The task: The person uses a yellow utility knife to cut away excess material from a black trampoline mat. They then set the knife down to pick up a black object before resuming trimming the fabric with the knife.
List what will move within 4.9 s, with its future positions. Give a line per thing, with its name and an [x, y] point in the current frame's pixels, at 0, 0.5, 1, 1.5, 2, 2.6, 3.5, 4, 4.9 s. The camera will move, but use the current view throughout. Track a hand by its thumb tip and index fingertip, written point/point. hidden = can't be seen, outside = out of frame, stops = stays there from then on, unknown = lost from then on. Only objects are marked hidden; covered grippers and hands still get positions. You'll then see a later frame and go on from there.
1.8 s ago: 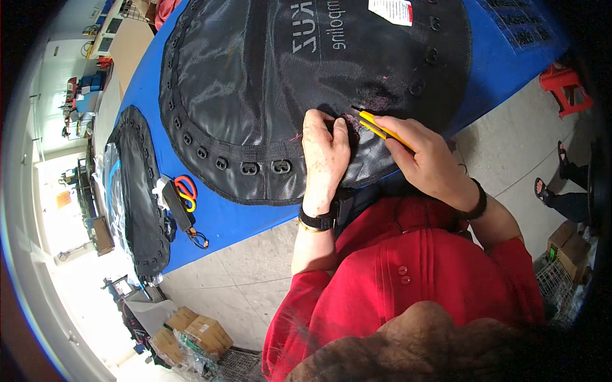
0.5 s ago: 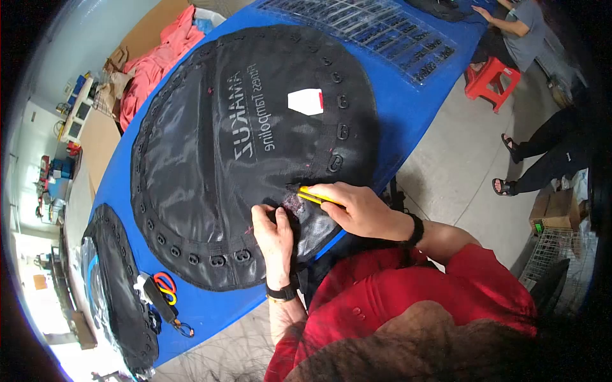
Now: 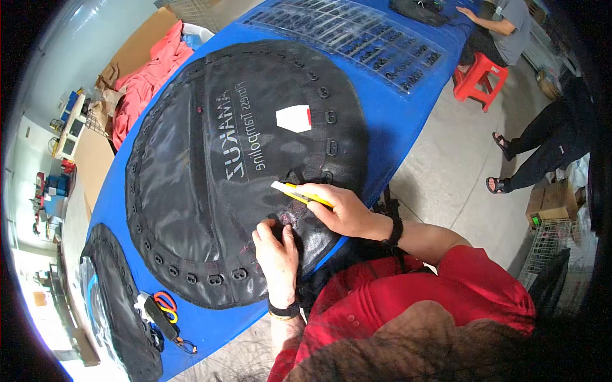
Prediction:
yellow utility knife: [300, 194] [301, 194] [303, 195] [304, 194] [306, 193] [310, 183] [308, 185] [304, 201] [299, 224]
right hand: [312, 204]/[301, 187] [310, 204]/[301, 187] [311, 202]/[301, 185] [311, 201]/[301, 184] [314, 200]/[304, 183] [316, 191]/[307, 173] [313, 190]/[306, 174] [312, 207]/[303, 192] [312, 230]/[299, 217]

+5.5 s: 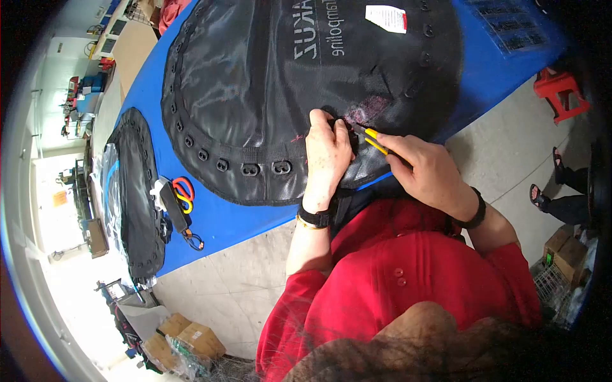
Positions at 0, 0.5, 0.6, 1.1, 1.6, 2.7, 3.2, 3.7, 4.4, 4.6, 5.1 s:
yellow utility knife: [377, 140] [384, 145] [385, 145] [401, 89] [398, 83] [394, 84] [388, 86] [388, 85] [391, 79] stops
left hand: [339, 119]/[330, 119] [339, 119]/[333, 118] [339, 120]/[334, 117] [339, 121]/[341, 119] [351, 121]/[341, 119] [351, 133]/[343, 115] [351, 131]/[342, 114] [353, 129]/[343, 115] [348, 132]/[341, 116] stops
right hand: [392, 156]/[380, 134] [396, 162]/[385, 140] [397, 161]/[387, 140] [407, 104]/[401, 83] [404, 97]/[400, 77] [397, 95]/[397, 76] [393, 97]/[388, 76] [394, 96]/[389, 76] [398, 92]/[394, 74] stops

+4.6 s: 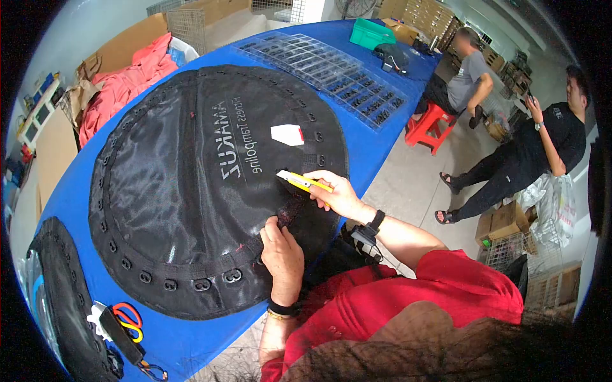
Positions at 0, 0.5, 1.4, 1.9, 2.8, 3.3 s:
left hand: [283, 229]/[275, 218] [284, 229]/[276, 218] [291, 301]/[264, 300] [297, 287]/[281, 284] [290, 282]/[286, 285] [275, 286]/[278, 292]

